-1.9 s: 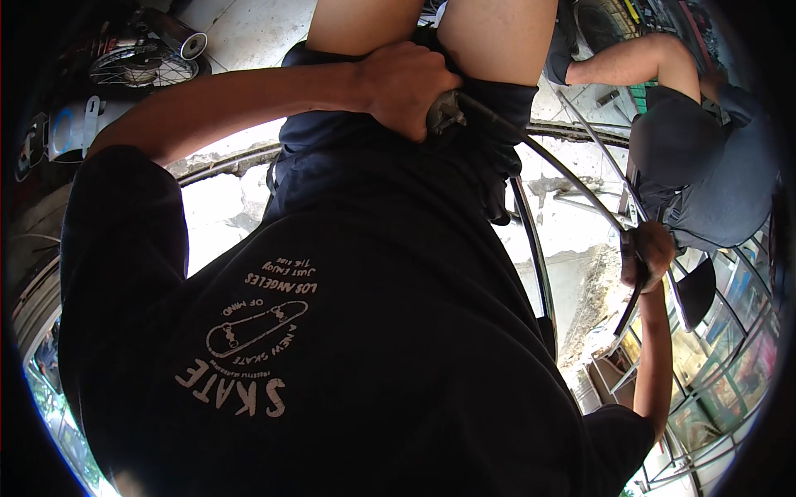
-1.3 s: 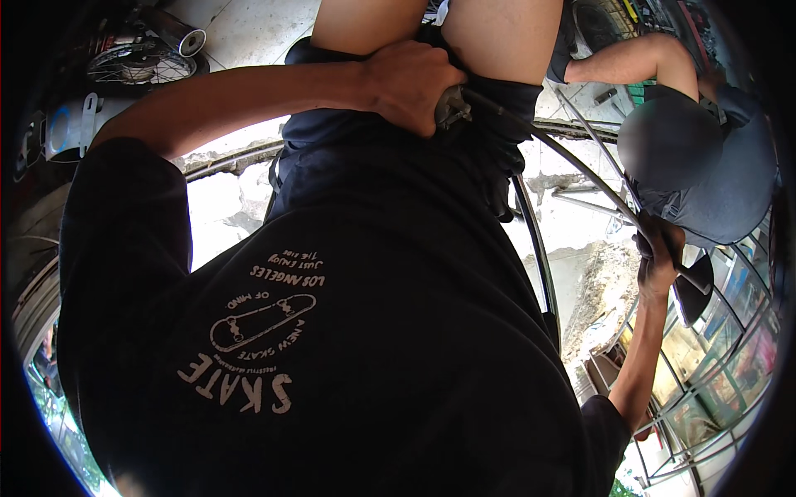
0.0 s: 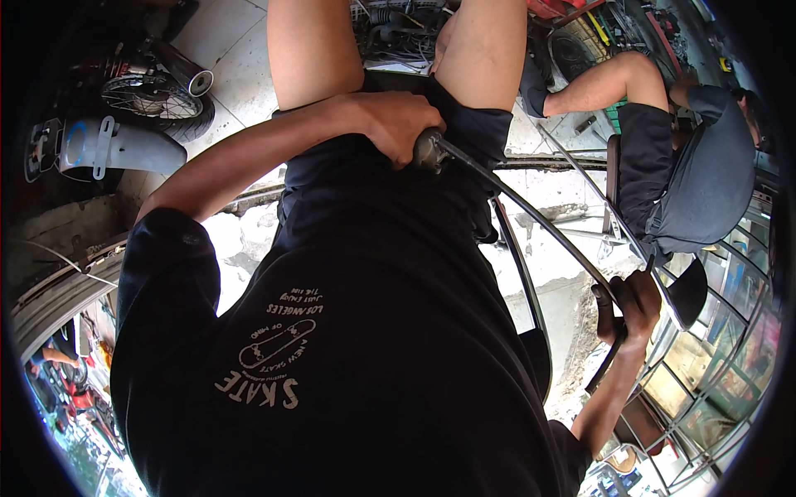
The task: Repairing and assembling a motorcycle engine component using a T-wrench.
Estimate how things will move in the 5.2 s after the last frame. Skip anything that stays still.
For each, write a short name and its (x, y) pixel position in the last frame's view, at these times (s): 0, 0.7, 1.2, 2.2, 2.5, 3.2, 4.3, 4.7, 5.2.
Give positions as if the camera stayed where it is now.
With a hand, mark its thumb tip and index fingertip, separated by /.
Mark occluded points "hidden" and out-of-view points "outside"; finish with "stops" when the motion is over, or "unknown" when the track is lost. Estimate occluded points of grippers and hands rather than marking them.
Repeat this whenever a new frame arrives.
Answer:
black T-wrench: (550, 226) (537, 225) (537, 222) (551, 210) (602, 207) (587, 166) (587, 162) (588, 157) (566, 188)
grey metal engine component: (429, 152) (427, 150) (428, 151) (426, 150) (445, 157) (450, 144) (450, 147) (448, 152) (445, 135)
left hand: (394, 159)/(419, 144) (402, 151)/(418, 142) (405, 150)/(422, 138) (394, 155)/(425, 141) (411, 170)/(449, 159) (419, 159)/(442, 137) (422, 161)/(443, 148) (419, 162)/(447, 146) (418, 150)/(448, 117)
right hand: (603, 287)/(617, 282) (586, 280)/(595, 275) (591, 274)/(599, 277) (618, 254)/(624, 273) (687, 247)/(695, 249) (687, 177)/(679, 170) (705, 176)/(685, 186) (677, 161)/(661, 164) (629, 223)/(641, 214)

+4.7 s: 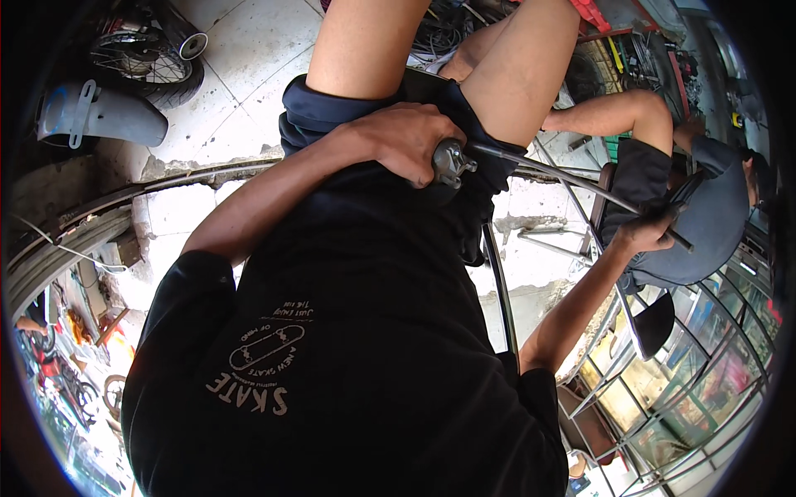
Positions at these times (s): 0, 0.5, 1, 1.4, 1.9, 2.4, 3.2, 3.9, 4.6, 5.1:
black T-wrench: (585, 184) (560, 214) (567, 237) (570, 237) (560, 241) (569, 230) stops
grey metal engine component: (449, 162) (449, 143) (451, 149) (457, 107) (463, 146) (462, 152) (463, 149) (464, 149) (461, 146) (458, 145)
left hand: (418, 169)/(449, 155) (418, 155)/(454, 124) (417, 157)/(458, 113) (439, 146)/(467, 79) (432, 167)/(457, 150) stops
right hand: (672, 208)/(656, 207) (615, 260)/(628, 253) (633, 287)/(647, 283) (643, 291)/(655, 286) (625, 299)/(638, 290) (634, 291)/(646, 283) (635, 287)/(649, 277) (638, 285)/(656, 273) (634, 289)/(649, 278) (629, 280)/(641, 276)

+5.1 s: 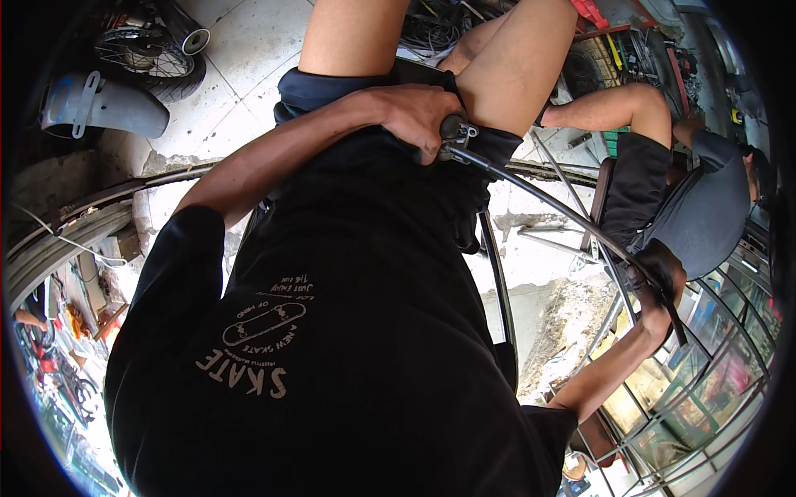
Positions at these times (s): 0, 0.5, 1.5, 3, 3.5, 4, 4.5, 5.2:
black T-wrench: (566, 212) (559, 217) (552, 224) (555, 230) (562, 227) (558, 225) (561, 233) (591, 225)
grey metal engine component: (454, 134) (451, 137) (458, 142) (465, 144) (460, 145) (454, 139) (463, 149) (436, 132)
left hand: (420, 155)/(449, 139) (416, 154)/(451, 132) (428, 148)/(460, 124) (436, 154)/(460, 122) (433, 153)/(458, 125) (428, 148)/(452, 123) (433, 149)/(457, 126) (410, 158)/(456, 137)
right hand: (629, 270)/(641, 265) (618, 265)/(631, 264) (618, 274)/(621, 278) (615, 277)/(615, 273) (641, 281)/(639, 280) (649, 276)/(650, 281) (654, 289)/(651, 293) (635, 302)/(649, 295)

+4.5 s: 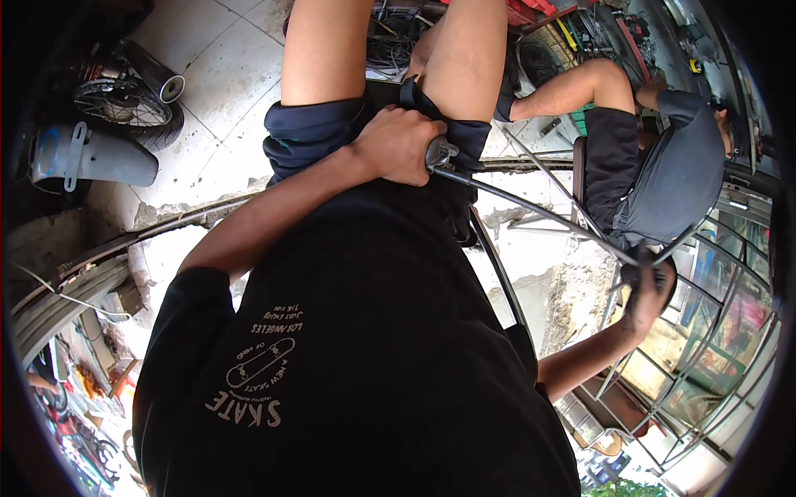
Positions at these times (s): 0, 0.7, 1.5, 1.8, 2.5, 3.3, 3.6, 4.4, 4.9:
black T-wrench: (547, 215) (573, 199) (566, 194) (565, 193) (571, 205) (575, 199) (583, 204) (551, 195) (541, 205)
grey metal engine component: (440, 154) (414, 143) (422, 145) (422, 146) (424, 147) (425, 146) (425, 152) (415, 153) (417, 157)
left hand: (414, 159)/(432, 134) (394, 171)/(432, 144) (389, 176)/(434, 148) (391, 176)/(432, 149) (393, 172)/(428, 156) (394, 170)/(431, 150) (395, 170)/(432, 150) (393, 169)/(427, 145) (395, 163)/(421, 140)
right hand: (646, 246)/(644, 250) (630, 260)/(641, 250) (652, 250)/(668, 229) (654, 247)/(669, 229) (661, 269)/(670, 244) (651, 238)/(661, 219) (639, 243)/(641, 225) (610, 221)/(621, 228) (608, 234)/(613, 248)

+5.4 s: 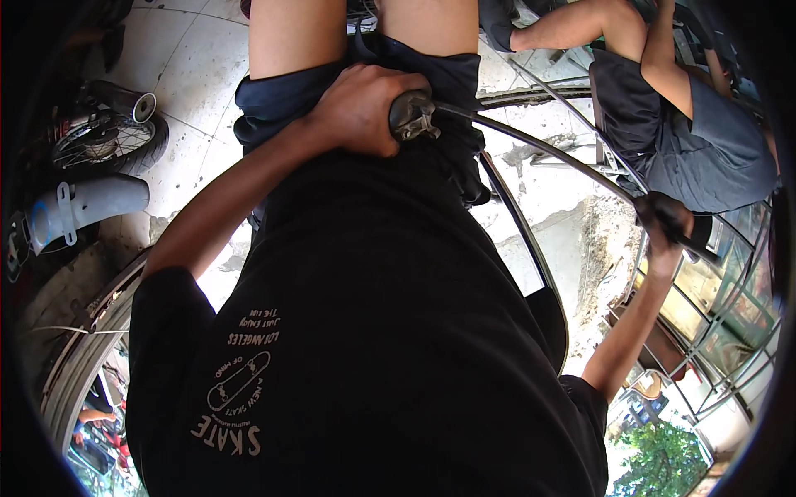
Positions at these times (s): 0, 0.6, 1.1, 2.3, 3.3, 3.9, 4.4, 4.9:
black T-wrench: (566, 158) (566, 147) (569, 133) (603, 180) (571, 164) (590, 152) (567, 160) (553, 170)
grey metal engine component: (412, 116) (408, 112) (402, 106) (391, 114) (398, 122) (392, 106) (395, 114) (394, 118)
left hand: (391, 133)/(420, 95) (391, 127)/(421, 96) (383, 128)/(413, 86) (380, 132)/(411, 99) (384, 138)/(412, 105) (380, 135)/(415, 97) (371, 139)/(411, 101) (365, 138)/(411, 98)
right hand: (642, 205)/(654, 201) (660, 199)/(668, 191) (645, 169)/(647, 163) (716, 279)/(659, 274) (698, 181)/(678, 164) (718, 253)/(742, 239) (653, 223)/(652, 193) (637, 248)/(639, 217)

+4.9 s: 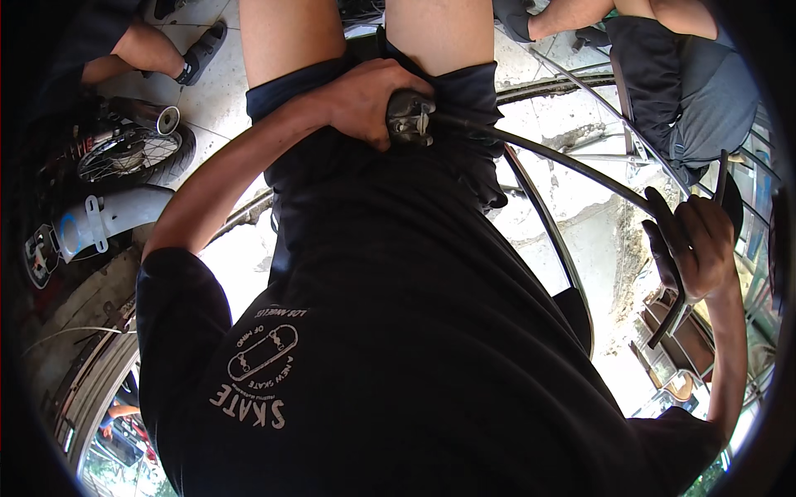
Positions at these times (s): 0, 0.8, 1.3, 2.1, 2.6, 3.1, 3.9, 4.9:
black T-wrench: (572, 164) (567, 155) (568, 152) (616, 145) (623, 145) (599, 160) (580, 156) (611, 138)
grey metal engine component: (409, 118) (418, 113) (424, 114) (436, 98) (432, 96) (432, 95) (435, 103) (429, 93)
left hand: (382, 140)/(425, 97) (389, 135)/(429, 87) (398, 133)/(431, 88) (407, 128)/(439, 100) stops
right hand: (664, 248)/(665, 214) (658, 224)/(658, 195) (661, 216)/(660, 193) (721, 244)/(724, 193) (737, 266)/(749, 234) (704, 231)/(719, 203) (688, 219)/(690, 200) unknown

